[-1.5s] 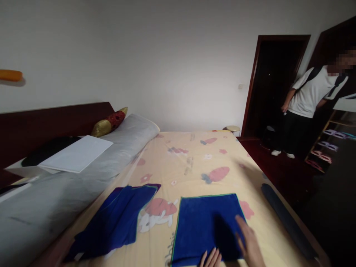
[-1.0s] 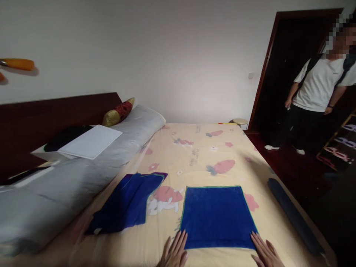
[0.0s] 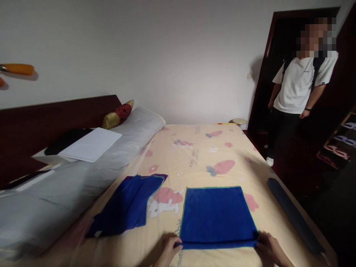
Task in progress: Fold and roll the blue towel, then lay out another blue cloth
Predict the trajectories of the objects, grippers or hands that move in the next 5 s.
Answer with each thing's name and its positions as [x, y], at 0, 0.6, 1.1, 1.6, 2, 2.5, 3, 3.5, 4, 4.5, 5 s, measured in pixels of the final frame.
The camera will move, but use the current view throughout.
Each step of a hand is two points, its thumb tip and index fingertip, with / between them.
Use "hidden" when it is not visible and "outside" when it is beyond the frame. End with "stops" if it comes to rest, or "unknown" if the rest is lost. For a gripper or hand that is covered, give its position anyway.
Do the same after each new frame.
left hand: [181, 245]/[182, 245] [197, 244]/[203, 235] [218, 254]/[221, 236] [183, 248]/[185, 231] [189, 255]/[195, 244] [179, 250]/[185, 240] [174, 250]/[182, 246] [177, 240]/[180, 238] [186, 243]/[193, 237] [179, 238]/[183, 233] [207, 235]/[211, 230]
right hand: [256, 241]/[257, 243] [255, 237]/[258, 241] [235, 250]/[229, 235] [257, 265]/[247, 246] [258, 261]/[250, 244] [260, 258]/[251, 244] [259, 246]/[257, 244] [257, 236]/[257, 235] [253, 242]/[252, 240] [256, 235]/[257, 232] [226, 235]/[227, 229]

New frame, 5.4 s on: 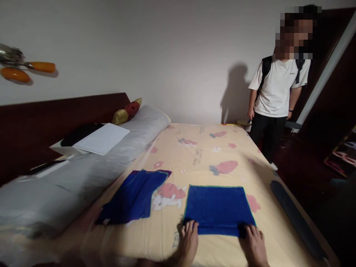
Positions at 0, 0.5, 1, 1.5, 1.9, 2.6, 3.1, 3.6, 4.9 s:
blue towel with green trim: [219, 211] [219, 211] [219, 211] [219, 209] [219, 210] [218, 219] stops
left hand: [197, 230]/[200, 224] [191, 231]/[193, 217] [199, 242]/[203, 226] [190, 235]/[197, 226] [185, 234]/[191, 228] [188, 240]/[193, 234] [196, 237]/[198, 232] [203, 241]/[207, 228] [197, 245]/[205, 233]
right hand: [241, 236]/[239, 228] [247, 238]/[246, 223] [241, 249]/[235, 233] [247, 238]/[240, 229] [253, 241]/[247, 231] [251, 245]/[245, 237] [246, 241]/[242, 233] [229, 245]/[226, 231] [242, 252]/[236, 238]

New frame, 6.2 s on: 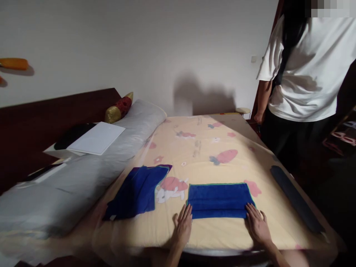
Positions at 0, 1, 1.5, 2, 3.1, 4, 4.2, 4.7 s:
blue towel with green trim: [220, 202] [219, 200] [219, 207] [219, 208] [219, 208] [219, 205] [218, 211] [219, 212]
left hand: [188, 218]/[192, 206] [190, 219]/[197, 210] [200, 219]/[202, 210] [188, 222]/[191, 209] [200, 219]/[200, 206] [192, 217]/[197, 211] [190, 217]/[195, 211] [199, 221]/[200, 210]
right hand: [248, 217]/[246, 205] [245, 217]/[241, 209] [238, 219]/[231, 211] [249, 220]/[247, 209] [239, 216]/[238, 205] [248, 214]/[243, 209] [249, 216]/[243, 213] [240, 219]/[239, 209]

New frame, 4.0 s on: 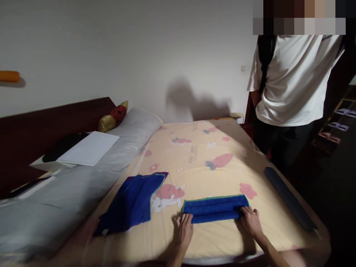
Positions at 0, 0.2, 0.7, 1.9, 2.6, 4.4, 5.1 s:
blue towel with green trim: [216, 210] [215, 217] [216, 217] [217, 216] [215, 219] [235, 234] [309, 204]
left hand: [189, 225]/[194, 218] [187, 225]/[192, 218] [196, 228]/[197, 217] [186, 234]/[191, 221] [205, 222]/[210, 212] [223, 248]/[222, 230] [219, 254]/[217, 229]
right hand: [245, 218]/[240, 213] [246, 219]/[240, 217] [237, 223]/[236, 213] [250, 234]/[245, 219] [234, 223]/[226, 210] [238, 244]/[241, 233] [301, 180]/[301, 176]

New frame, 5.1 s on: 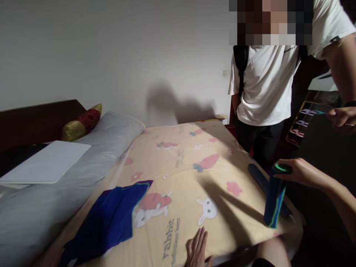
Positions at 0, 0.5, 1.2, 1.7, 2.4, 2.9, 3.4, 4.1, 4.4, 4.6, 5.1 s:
blue towel with green trim: [275, 196] [253, 152] [256, 190] stops
blue cloth with green trim: [108, 220] [108, 220] [110, 219] [110, 219] [167, 220] [204, 239] [205, 224] [209, 231] [197, 176] [192, 159] [202, 199]
left hand: [209, 259]/[207, 233] [202, 256]/[205, 232] [135, 223]/[132, 218] [125, 232]/[124, 234] [176, 205]/[171, 208] [190, 217]/[186, 219] [177, 218]/[180, 220] [155, 225]/[156, 224] [145, 165]/[144, 164] [131, 161]/[130, 161] [154, 243]/[158, 242]
right hand: [275, 174]/[276, 170] [266, 154]/[262, 149] unknown

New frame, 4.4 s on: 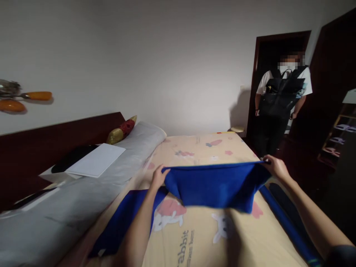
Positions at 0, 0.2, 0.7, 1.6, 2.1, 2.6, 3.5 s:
blue cloth with green trim: [216, 185] [213, 167] [219, 211] [220, 227] [218, 228] [217, 219] [214, 206]
left hand: [170, 169]/[169, 168] [161, 164]/[160, 164] [171, 248]/[174, 249] [168, 265]/outside unknown
right hand: [262, 163]/[263, 162] [269, 159]/[267, 156] [277, 228]/[273, 227] [293, 256]/[290, 261] [259, 200]/[261, 198] [244, 187]/[248, 188] [253, 185]/[252, 185]

